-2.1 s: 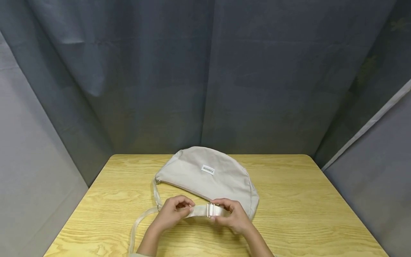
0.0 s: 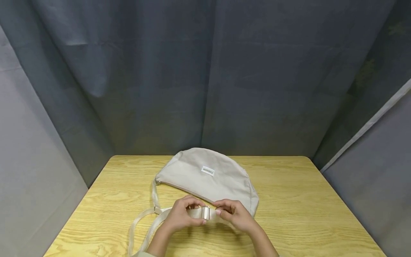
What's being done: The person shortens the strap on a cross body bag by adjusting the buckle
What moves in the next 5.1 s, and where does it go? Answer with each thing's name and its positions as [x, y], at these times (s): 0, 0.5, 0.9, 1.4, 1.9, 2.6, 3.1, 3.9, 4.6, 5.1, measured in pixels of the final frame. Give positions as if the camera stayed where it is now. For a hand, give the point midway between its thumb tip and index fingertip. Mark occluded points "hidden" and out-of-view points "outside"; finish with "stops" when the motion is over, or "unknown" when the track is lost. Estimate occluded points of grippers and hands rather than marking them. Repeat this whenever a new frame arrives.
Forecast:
right hand: [220, 205] [221, 207] [220, 211] [222, 211] [221, 211] [219, 209] [219, 209] [225, 216] [221, 212] [220, 211]

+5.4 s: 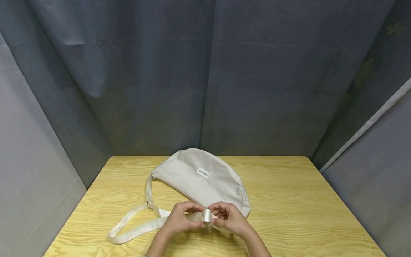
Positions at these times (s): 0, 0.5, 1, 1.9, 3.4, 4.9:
left hand: [211, 215] [211, 215] [207, 214] [198, 210] [192, 214] [162, 183]
right hand: [215, 213] [213, 216] [215, 217] [213, 217] [224, 218] [206, 222]

